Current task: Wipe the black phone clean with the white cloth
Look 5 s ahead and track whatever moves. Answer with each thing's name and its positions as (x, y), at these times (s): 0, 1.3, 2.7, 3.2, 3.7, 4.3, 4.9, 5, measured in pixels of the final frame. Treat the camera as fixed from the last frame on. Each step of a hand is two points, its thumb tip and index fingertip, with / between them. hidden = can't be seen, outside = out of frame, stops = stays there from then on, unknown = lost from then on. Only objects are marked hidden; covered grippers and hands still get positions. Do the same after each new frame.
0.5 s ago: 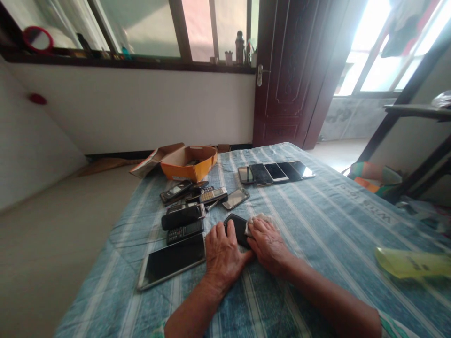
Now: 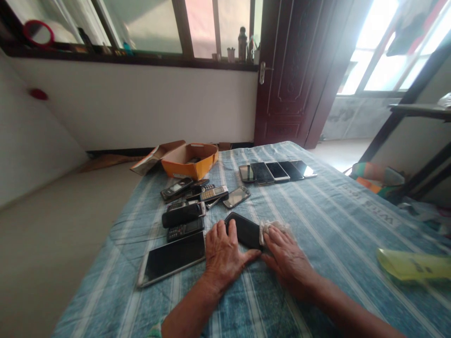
white cloth: (268, 230) (264, 226) (261, 229) (261, 226) (260, 225) (264, 232) (257, 218) (256, 221)
left hand: (256, 251)/(233, 222) (248, 250)/(245, 217) (251, 244)/(237, 221) (250, 242)/(236, 225) (249, 240)/(234, 227) stops
right hand: (264, 257)/(262, 237) (255, 252)/(255, 231) (253, 258)/(253, 232) (253, 254)/(253, 231) (250, 251)/(251, 229) (256, 268)/(254, 238) (245, 239)/(247, 221) (247, 243)/(249, 224)

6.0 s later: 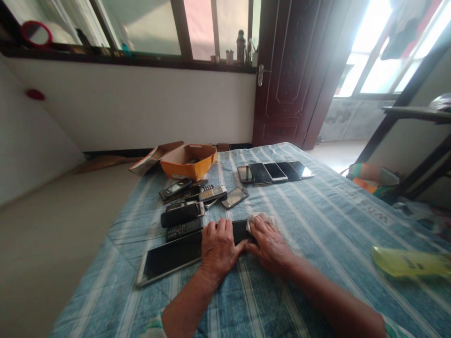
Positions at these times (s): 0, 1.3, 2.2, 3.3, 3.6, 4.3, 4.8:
white cloth: (254, 222) (248, 220) (248, 221) (243, 218) (250, 222) stops
right hand: (247, 245)/(247, 225) (241, 240)/(241, 223) (242, 241)/(242, 222) (235, 232)/(237, 227) (245, 238)/(243, 225) (252, 229)/(248, 225) (231, 227)/(231, 233)

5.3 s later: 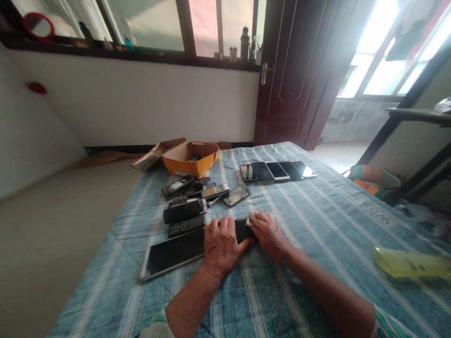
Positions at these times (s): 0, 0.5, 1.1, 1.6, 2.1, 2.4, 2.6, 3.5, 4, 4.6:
white cloth: (250, 221) (250, 219) (250, 215) (258, 226) (252, 220) (262, 228) (262, 231) (259, 223) (248, 212) (248, 219)
left hand: (251, 238)/(235, 229) (250, 237)/(234, 228) (249, 235)/(234, 228) (250, 235)/(233, 228) (249, 235)/(233, 228) (249, 235)/(233, 227) (250, 236)/(233, 228) (245, 235)/(232, 228) (241, 235)/(232, 227) (239, 237)/(232, 228)
right hand: (251, 225)/(244, 221) (252, 230)/(246, 221) (250, 218)/(246, 219) (261, 237)/(253, 231) (254, 228)/(248, 227) (262, 247)/(254, 242) (262, 253)/(253, 247) (251, 249)/(248, 231) (240, 229)/(239, 218) (240, 241)/(239, 224)

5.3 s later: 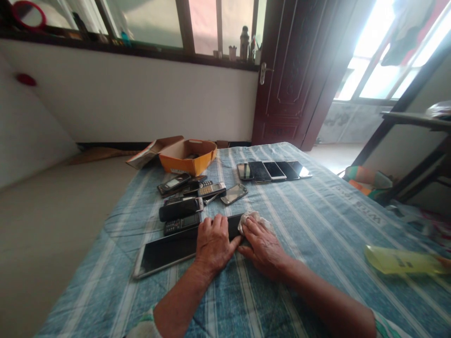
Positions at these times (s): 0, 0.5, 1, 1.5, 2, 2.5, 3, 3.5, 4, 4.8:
left hand: (238, 236)/(228, 225) (236, 235)/(228, 226) (235, 237)/(228, 228) (232, 237)/(228, 226) (230, 234)/(225, 230) (234, 236)/(226, 231) (239, 242)/(230, 231) (233, 249)/(232, 233) (237, 252)/(233, 233) (237, 250)/(232, 230)

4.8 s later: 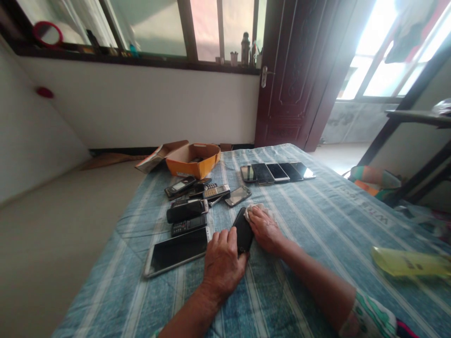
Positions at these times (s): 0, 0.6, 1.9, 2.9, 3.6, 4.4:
white cloth: (249, 212) (247, 221) (245, 213) (241, 204) stops
right hand: (251, 222)/(244, 217) (254, 235)/(239, 231) (250, 217)/(244, 221) (242, 209)/(242, 208) stops

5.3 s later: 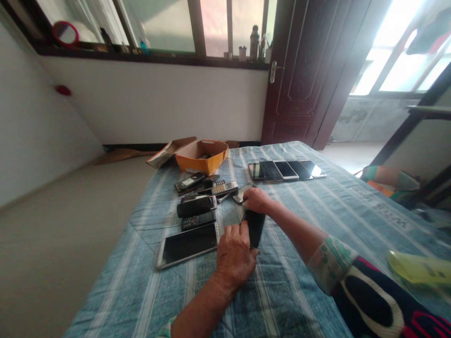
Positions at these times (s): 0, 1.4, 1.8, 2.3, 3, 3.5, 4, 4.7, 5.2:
black smartphone: (254, 226) (251, 226) (249, 225) (248, 226) (246, 225) (246, 233) stops
white cloth: (245, 200) (253, 216) (249, 206) (250, 219) (253, 225) (240, 205) (238, 205) (234, 207) (237, 209)
left hand: (254, 249)/(247, 225) (256, 245)/(245, 222) (255, 242)/(244, 221) (253, 242)/(244, 222) (252, 242)/(244, 223) (251, 244)/(239, 213) stops
right hand: (249, 204)/(244, 204) (253, 216)/(254, 218) (249, 205)/(248, 207) (249, 216)/(250, 219) (257, 222)/(251, 224) (243, 216)/(233, 213) (241, 218)/(234, 219) (235, 216)/(232, 218) (240, 219)/(233, 218)

